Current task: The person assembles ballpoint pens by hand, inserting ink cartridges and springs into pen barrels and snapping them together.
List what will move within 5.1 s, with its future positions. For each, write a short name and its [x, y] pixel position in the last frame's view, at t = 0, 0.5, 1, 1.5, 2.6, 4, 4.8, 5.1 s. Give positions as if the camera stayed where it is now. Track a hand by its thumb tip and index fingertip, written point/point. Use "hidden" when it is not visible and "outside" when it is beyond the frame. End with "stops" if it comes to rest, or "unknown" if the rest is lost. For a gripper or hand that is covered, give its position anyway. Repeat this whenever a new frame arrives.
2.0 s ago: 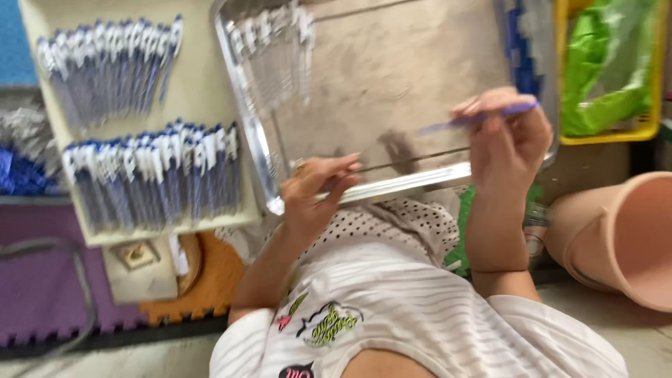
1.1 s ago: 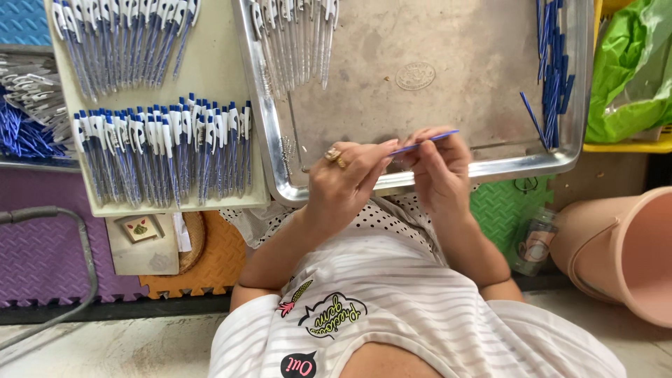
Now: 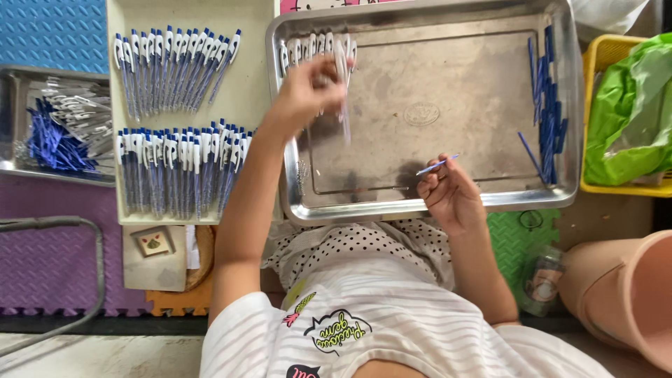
thin blue ink refill: [438, 165] [444, 156] [447, 152] [418, 146] hidden hidden hidden hidden
clear pen barrel with white clip: [343, 92] [354, 193] [364, 191] [378, 189] [363, 193] [374, 207] [379, 217] [378, 218]
blue pen plunger: hidden hidden hidden hidden hidden [478, 172] [428, 188] [422, 188]
small metal spring: [422, 172] [401, 171] [406, 168] hidden hidden hidden hidden hidden
left hand: [345, 93]/[355, 64] [368, 207]/[369, 182] [371, 205]/[376, 182] [378, 206]/[385, 183] [363, 200]/[359, 182] [378, 216]/[376, 196] [386, 231]/[386, 209] [389, 232]/[388, 209]
right hand: [447, 162]/[443, 159] [466, 152]/[461, 143] [464, 147]/[462, 138] [417, 147]/[432, 108] [554, 93]/[561, 88] [476, 189]/[474, 138] [436, 185]/[444, 174] [429, 186]/[436, 177]

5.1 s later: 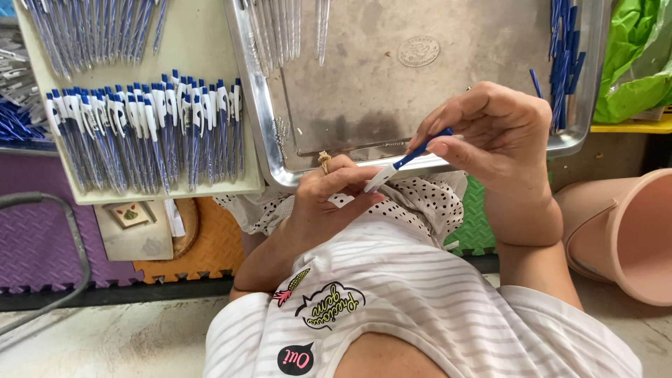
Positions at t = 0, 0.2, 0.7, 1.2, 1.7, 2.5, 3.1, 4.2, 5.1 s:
clear pen barrel with white clip: [369, 188] [372, 188] [377, 187] [378, 173] [379, 173] [386, 176] [386, 175] [372, 157] [368, 141]
blue pen plunger: [422, 148] [419, 150] [415, 143] [418, 137] [408, 139] [415, 139] [416, 139] [414, 120] [403, 99]
left hand: [381, 197]/[379, 172] [383, 201]/[383, 173] [387, 201]/[391, 172] [390, 189]/[389, 160] [393, 188]/[388, 156] [396, 198]/[390, 162] [397, 197]/[398, 159] [384, 166]/[365, 113] [367, 145]/[352, 104]
right hand: [432, 146]/[439, 132] [423, 145]/[443, 135] [413, 143]/[423, 128] [452, 102]/[404, 91] [403, 117]/[345, 102] [418, 121]/[388, 133] [422, 204]/[390, 104] [408, 100]/[355, 50] [365, 125]/[430, 52]

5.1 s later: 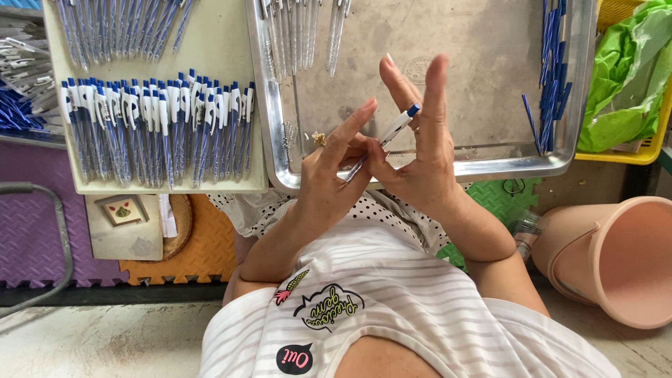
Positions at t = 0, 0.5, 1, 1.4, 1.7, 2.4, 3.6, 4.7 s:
clear pen barrel with white clip: [378, 147] [375, 150] [384, 136] [246, 53] outside [192, 12] stops
blue pen plunger: [413, 110] [416, 107] [420, 103] [239, 19] hidden hidden hidden hidden
thin blue ink refill: [531, 124] [531, 124] [531, 124] [531, 124] [531, 124] [531, 124] [536, 106] [456, 143]
small metal spring: hidden hidden hidden hidden hidden hidden [331, 146] [382, 158]
left hand: [376, 151]/[367, 111] [382, 158]/[365, 117] [379, 143]/[369, 106] [278, 67]/[264, 63] outside/[211, 1] [261, 70]/[269, 82] [327, 151]/[326, 141] [374, 163]/[376, 157]
right hand: [375, 133]/[444, 68] [412, 114]/[369, 64] [379, 132]/[436, 58] [423, 126]/[495, 58] [478, 139]/[524, 100] [494, 137]/[533, 112] [539, 110]/[544, 109] [458, 154]/[459, 146]

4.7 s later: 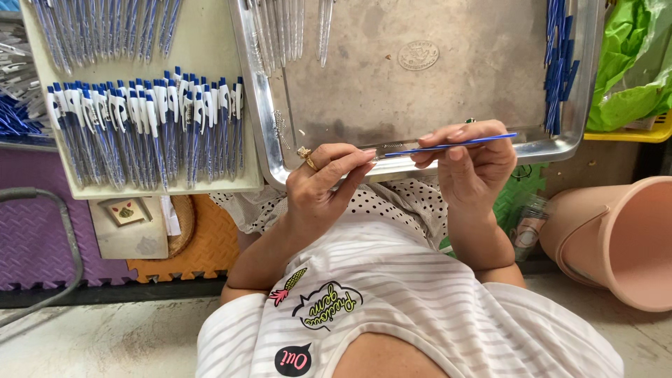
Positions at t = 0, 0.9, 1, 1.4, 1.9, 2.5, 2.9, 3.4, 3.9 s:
thin blue ink refill: [449, 145] [446, 148] [439, 153] [411, 144] [441, 143] [447, 147] [557, 169] hidden [451, 151]
clear pen barrel with white clip: [327, 26] [327, 26] [327, 26] [327, 26] outside [330, 56] [341, 144] [347, 157] [360, 153]
small metal spring: [376, 156] [381, 159] [387, 157] [387, 150] [414, 137] [416, 131] [422, 108] [394, 116] hidden
left hand: [368, 162]/[370, 156] [373, 162]/[378, 157] [375, 161]/[381, 156] [395, 167]/[387, 118] [325, 0]/outside [334, 74]/[337, 33] [340, 159]/[340, 124] [348, 166]/[355, 137] [353, 166]/[361, 136]
right hand: [456, 149]/[458, 140] [438, 153]/[439, 144] [419, 153]/[420, 146] [416, 129]/[407, 127] [439, 122]/[435, 119] [448, 117]/[438, 111] [492, 81]/[485, 69] [463, 86]/[456, 79] [397, 117]/[422, 57]

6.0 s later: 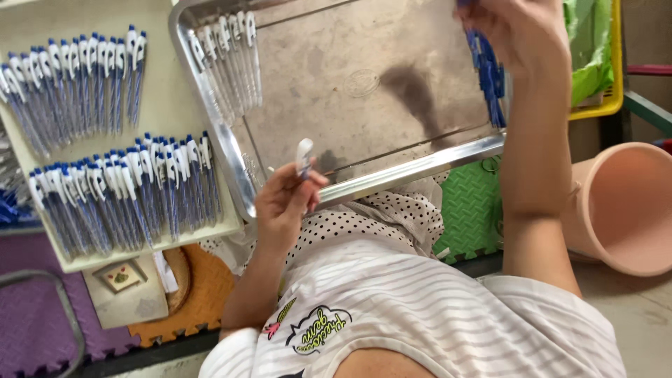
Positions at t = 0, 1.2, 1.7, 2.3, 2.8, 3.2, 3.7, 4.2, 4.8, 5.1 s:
clear pen barrel with white clip: [307, 174] [345, 171] [349, 174] [350, 180] [352, 174] [351, 169] [344, 158] [336, 158] [335, 158] [324, 144]
blue pen plunger: hidden [398, 115] [388, 126] [379, 131] [388, 131] [374, 128] [367, 118] [356, 112] [345, 117] [340, 102]
left hand: [310, 185]/[312, 161] [352, 180]/[358, 164] [353, 187]/[360, 168] [352, 192]/[361, 178] [354, 189]/[359, 174] [352, 182]/[360, 172] [347, 172]/[351, 158] [340, 174]/[349, 162] [342, 170]/[347, 160] [328, 159]/[333, 144]

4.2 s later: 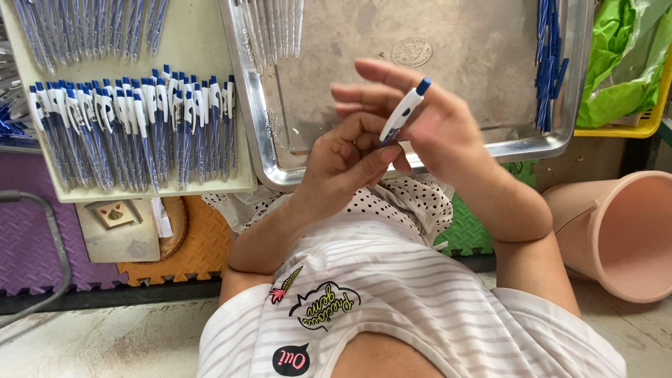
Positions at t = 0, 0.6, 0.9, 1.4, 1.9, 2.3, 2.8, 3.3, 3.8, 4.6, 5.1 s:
clear pen barrel with white clip: [388, 134] [385, 133] [377, 115] [377, 112] hidden hidden hidden hidden hidden hidden hidden
blue pen plunger: [423, 86] [413, 89] [407, 71] [406, 66] hidden hidden hidden hidden hidden hidden hidden
thin blue ink refill: hidden hidden hidden hidden hidden hidden hidden hidden [540, 27] [527, 97] [449, 168]
left hand: [390, 153]/[400, 141] [392, 148]/[398, 138] [379, 133]/[386, 118] [376, 128]/[383, 112] outside [207, 12]/[199, 12] [287, 129]/[274, 121] [293, 130]/[287, 124] [290, 140]/[285, 132] [316, 145]/[337, 146] [358, 176]/[358, 162]
right hand: [404, 125]/[363, 62] [412, 70]/[342, 50] [364, 125]/[362, 42] [365, 122]/[358, 50] [459, 113]/[462, 65] [467, 115]/[467, 77] [465, 124]/[459, 95] [504, 109]/[505, 87] [540, 33]/[542, 32] [500, 111]/[503, 106] [411, 174]/[418, 166]

